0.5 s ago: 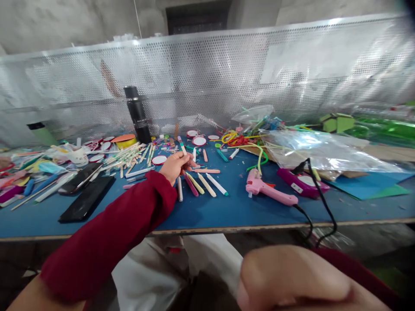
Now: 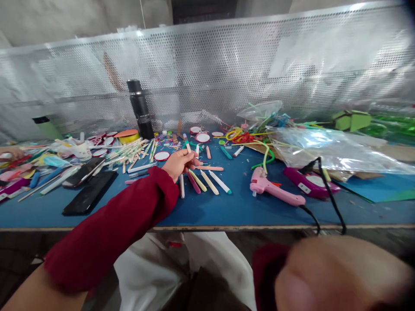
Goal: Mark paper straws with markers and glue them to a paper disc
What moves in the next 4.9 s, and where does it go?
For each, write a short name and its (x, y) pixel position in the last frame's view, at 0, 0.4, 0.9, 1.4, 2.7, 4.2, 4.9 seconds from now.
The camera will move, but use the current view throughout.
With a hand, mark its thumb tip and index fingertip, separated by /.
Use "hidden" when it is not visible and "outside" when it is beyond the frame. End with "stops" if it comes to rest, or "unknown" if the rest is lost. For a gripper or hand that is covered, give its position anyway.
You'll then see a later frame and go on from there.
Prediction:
white paper straw with colored marks: (188, 145) (188, 147) (196, 152) (202, 153) stops
white paper disc with red rim: hidden hidden hidden hidden (163, 190) (195, 169) (197, 173)
left hand: (195, 155)/(196, 157) (194, 156)/(196, 158) (202, 158)/(202, 162) (206, 158)/(204, 169) (159, 181)/(166, 181) (189, 161)/(192, 161) (190, 161)/(193, 162)

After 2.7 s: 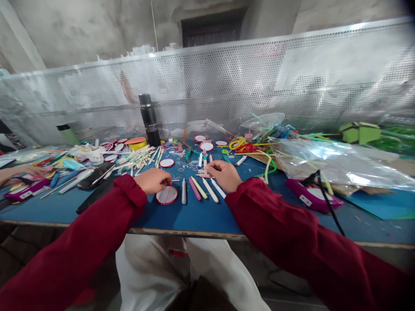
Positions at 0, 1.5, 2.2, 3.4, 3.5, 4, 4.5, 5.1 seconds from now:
white paper straw with colored marks: (205, 162) (207, 162) (206, 163) (196, 159) (195, 159) (201, 162) (198, 157) (198, 157)
white paper disc with red rim: (167, 195) (197, 176) (199, 180) stops
pink hot glue gun: (267, 195) (267, 195) (267, 195) (267, 195) (267, 195) (263, 193) (257, 185) (238, 164)
left hand: (163, 185)/(170, 187) (193, 168)/(196, 169) (193, 168)/(197, 169) (200, 160)/(195, 163) (200, 159)/(195, 163) (205, 164)/(204, 166) stops
right hand: (205, 166)/(207, 171) (207, 165)/(210, 165) (206, 166)/(208, 167) (262, 172)/(259, 170) (274, 186)/(272, 181) (279, 203)/(276, 200) (270, 200)/(262, 178) (237, 171)/(230, 171)

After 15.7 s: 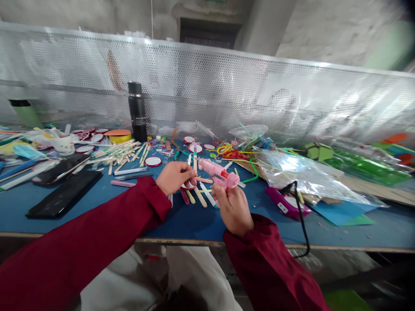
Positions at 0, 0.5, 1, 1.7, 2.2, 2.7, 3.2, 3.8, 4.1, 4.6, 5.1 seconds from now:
white paper straw with colored marks: (195, 162) (194, 161) (193, 161) (190, 155) (190, 160) (193, 162) (203, 168) (206, 171) (213, 167) (213, 168) (217, 165)
white paper disc with red rim: (188, 184) (188, 184) (188, 184) (188, 184) (188, 184) (188, 184) (188, 184) (188, 184) (188, 184) (188, 182) (192, 174)
pink hot glue gun: (218, 173) (219, 173) (219, 174) (219, 174) (244, 177) (235, 198) (227, 202) stops
left hand: (197, 172)/(195, 179) (196, 171)/(195, 177) (196, 170)/(194, 177) (196, 163)/(193, 167) (196, 168)/(194, 174) (197, 172)/(193, 179) (207, 181)/(200, 188) (209, 185)/(202, 193) (192, 166)/(188, 172) (190, 184)/(179, 180) (195, 169)/(188, 170)
right hand: (215, 181)/(211, 196) (215, 182)/(211, 196) (217, 181)/(212, 195) (216, 183)/(212, 188) (248, 189)/(244, 175) (245, 205)/(238, 192) (219, 166)/(213, 169) (209, 164)/(208, 170) (217, 159)/(216, 167) (218, 159)/(218, 166) (223, 158)/(222, 163)

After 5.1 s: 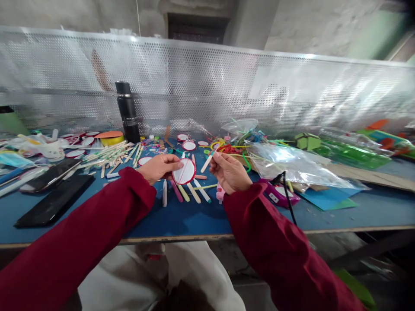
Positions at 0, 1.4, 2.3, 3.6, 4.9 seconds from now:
white paper straw with colored marks: (208, 161) (200, 163) (199, 164) (189, 159) (185, 160)
white paper disc with red rim: (184, 171) (194, 184) (194, 185) (189, 170) (184, 162)
left hand: (187, 166)/(181, 167) (194, 179)/(188, 179) (195, 179)/(190, 180) (189, 166)/(188, 167) (185, 161)/(182, 160)
right hand: (213, 153)/(213, 159) (199, 164)/(200, 168) (199, 165)/(201, 170) (191, 170)/(193, 172) (192, 165)/(190, 171)

